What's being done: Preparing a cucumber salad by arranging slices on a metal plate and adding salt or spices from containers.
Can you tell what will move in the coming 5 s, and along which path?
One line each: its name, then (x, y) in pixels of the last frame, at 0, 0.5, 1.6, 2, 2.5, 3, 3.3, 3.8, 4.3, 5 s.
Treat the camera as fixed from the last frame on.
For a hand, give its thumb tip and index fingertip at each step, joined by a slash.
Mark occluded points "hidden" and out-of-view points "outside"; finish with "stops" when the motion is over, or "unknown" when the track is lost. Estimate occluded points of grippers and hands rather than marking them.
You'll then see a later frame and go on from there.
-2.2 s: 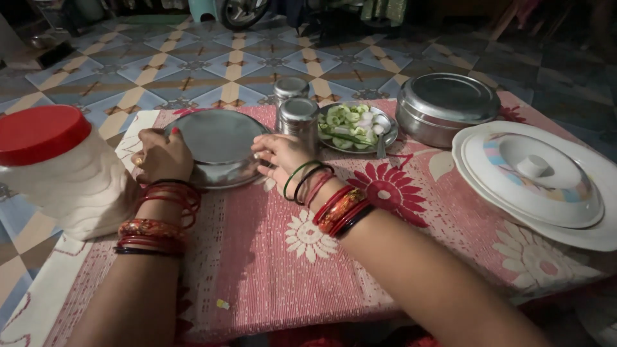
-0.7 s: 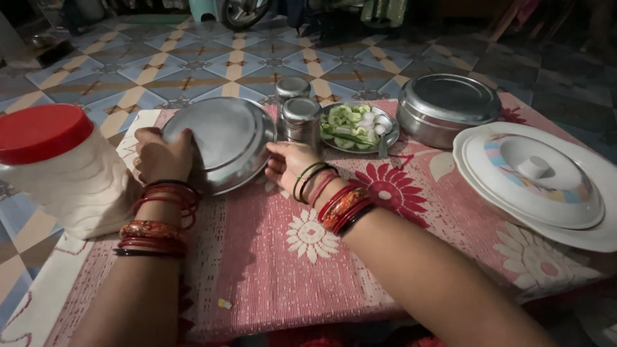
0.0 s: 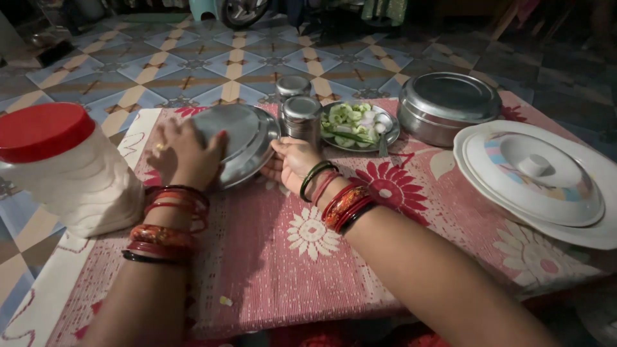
steel plate: (229, 145) (219, 142) (213, 145) (212, 145) (212, 142) (213, 142) (208, 135) (199, 119) (220, 111) (276, 139)
left hand: (224, 135)/(193, 123) (258, 177)/(247, 122) (252, 164)/(244, 130) (254, 165)/(233, 119) (227, 146)/(231, 115) (250, 147)/(242, 117) (235, 131)/(237, 112) (213, 118)/(220, 87) (198, 115)/(223, 78) (214, 130)/(232, 102)
right hand: (273, 138)/(270, 143) (274, 145)/(266, 144) (267, 154)/(258, 140) (259, 150)/(251, 148) (265, 147)/(254, 138) (263, 156)/(259, 145) (263, 156)/(258, 132) (256, 147)/(247, 107) (266, 113)/(263, 74) (352, 126)/(349, 125)

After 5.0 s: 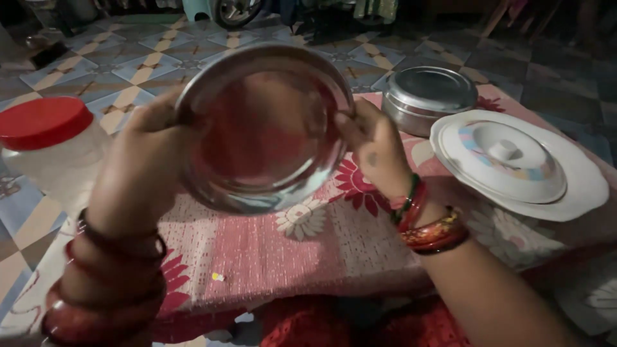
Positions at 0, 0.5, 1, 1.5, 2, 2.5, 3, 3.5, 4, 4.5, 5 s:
steel plate: (264, 129) (315, 170) (333, 192) (334, 198) (335, 200) stops
steel spoon: (367, 132) (367, 132) (367, 132) (367, 132) (367, 132) (367, 132) (367, 132) (365, 129) (365, 129) (372, 131) (380, 143)
left hand: (206, 122)/(223, 95) (258, 150)/(270, 134) (273, 173)/(275, 173) (276, 180)/(269, 181) (279, 180)/(270, 177) (271, 174)/(268, 173) (272, 173)/(269, 175) stops
right hand: (339, 118)/(336, 118) (369, 140)/(362, 131) (375, 161)/(374, 162) (376, 169)/(374, 169) (376, 173)/(377, 170) (385, 164)/(383, 166) (384, 155)/(381, 157) (374, 150)/(359, 140) (369, 142)/(361, 136) (380, 134)/(380, 126) (391, 131)/(404, 125)

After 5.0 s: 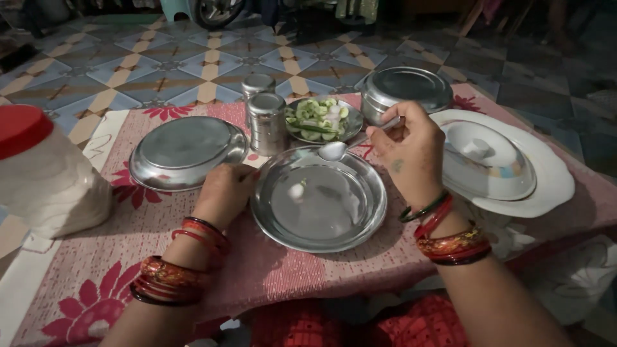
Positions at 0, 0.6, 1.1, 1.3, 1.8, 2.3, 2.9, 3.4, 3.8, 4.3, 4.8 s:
steel spoon: (359, 140) (356, 139) (345, 157) (346, 157) (348, 159) (350, 155) (351, 154) (354, 144) (349, 132) stops
steel tumbler: (267, 123) (267, 123) (267, 123) (267, 123) (267, 123) (267, 123) (267, 123) (267, 123) (268, 118) (258, 101) (238, 95)
onion piece: (296, 192) (296, 192) hidden hidden hidden (315, 128) (319, 127) stops
left hand: (257, 173)/(256, 173) (260, 174)/(260, 172) (290, 188)/(283, 181) (295, 191)/(289, 178) (299, 163)/(296, 159) (305, 114)/(301, 115) (309, 122)/(307, 121) (269, 92)/(258, 69) (277, 122)/(254, 96) (266, 98)/(234, 71) (247, 91)/(211, 66)
right hand: (371, 128)/(382, 121) (375, 130)/(376, 128) (367, 142)/(365, 145) (366, 145)/(364, 146) (365, 146)/(364, 150) (369, 143)/(365, 146) (369, 142)/(365, 148) (367, 137)/(363, 141) (368, 128)/(363, 129) stops

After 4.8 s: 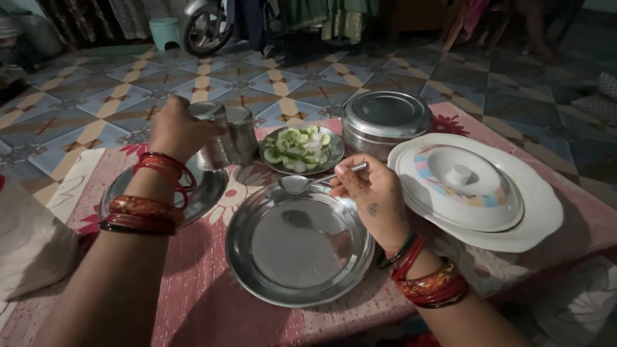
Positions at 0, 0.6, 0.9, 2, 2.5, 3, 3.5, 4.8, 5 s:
steel plate: (162, 195) (162, 195) (162, 195) (148, 191) stops
steel tumbler: (214, 136) (239, 155) (243, 157) (240, 157) (242, 157) (232, 159) (235, 164) stops
left hand: (223, 133)/(186, 110) (247, 152)/(221, 133) (247, 154)/(222, 128) (200, 194)/(191, 164) (258, 154)/(221, 132) (246, 157)/(210, 141) (253, 123)/(203, 94) (236, 124)/(215, 106) (243, 121)/(219, 110)

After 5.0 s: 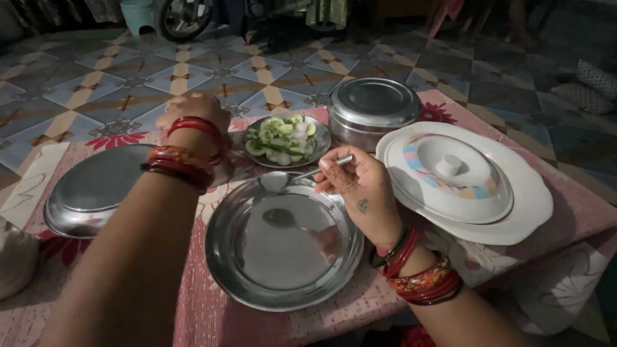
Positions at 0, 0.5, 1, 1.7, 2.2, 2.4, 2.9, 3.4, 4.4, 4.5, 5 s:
steel spoon: (306, 174) (307, 174) (308, 175) (312, 172) (315, 199) (316, 202) (316, 198) stops
steel tumbler: (218, 162) (218, 162) (228, 150) (218, 152) stops
left hand: (226, 112)/(199, 101) (211, 143)/(198, 123) (240, 141)/(212, 123) (249, 169)/(207, 120) (254, 298)/(251, 204) (255, 310)/(247, 213) (262, 279)/(252, 202) (264, 209)/(266, 198) (271, 144)/(267, 144) (273, 138)/(270, 137) (278, 145)/(274, 131)
right hand: (326, 163)/(321, 165) (328, 163)/(323, 166) (328, 164)/(323, 167) (336, 162)/(331, 162) (333, 192)/(335, 188) (331, 197)/(334, 192) (330, 197)/(333, 190) (328, 195)/(333, 191) stops

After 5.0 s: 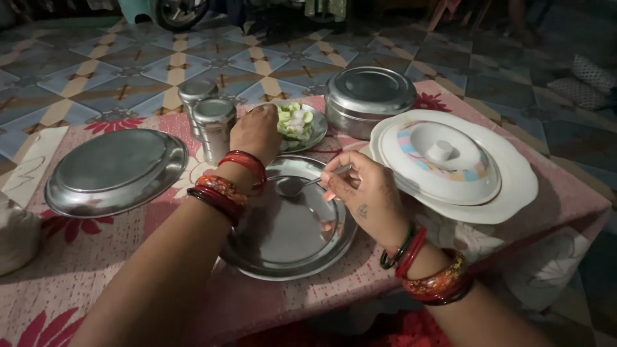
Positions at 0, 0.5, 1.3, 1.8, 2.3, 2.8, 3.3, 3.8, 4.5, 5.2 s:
steel plate: (286, 218) (286, 218) (289, 218) (291, 219) (290, 217) (292, 218) (292, 220) (288, 223) (285, 233) (284, 233)
steel spoon: (313, 180) (316, 183) (324, 192) (318, 188) (311, 190) (309, 190) (310, 192) (308, 195) (301, 196) (303, 199)
left hand: (276, 132)/(272, 118) (290, 146)/(273, 125) (257, 198)/(248, 185) (246, 201)/(240, 193) (242, 194)/(236, 183) (245, 197)/(239, 190) (244, 201)/(239, 190) (221, 207)/(220, 191) (222, 218)/(223, 182) (213, 208)/(218, 179)
right hand: (324, 177)/(326, 173) (327, 177)/(332, 174) (337, 182)/(334, 181) (336, 187)/(333, 183) (326, 191)/(322, 185) (330, 196)/(328, 187) (332, 201)/(333, 189) (337, 203)/(335, 193) (335, 206)/(335, 188) (334, 210)/(336, 182)

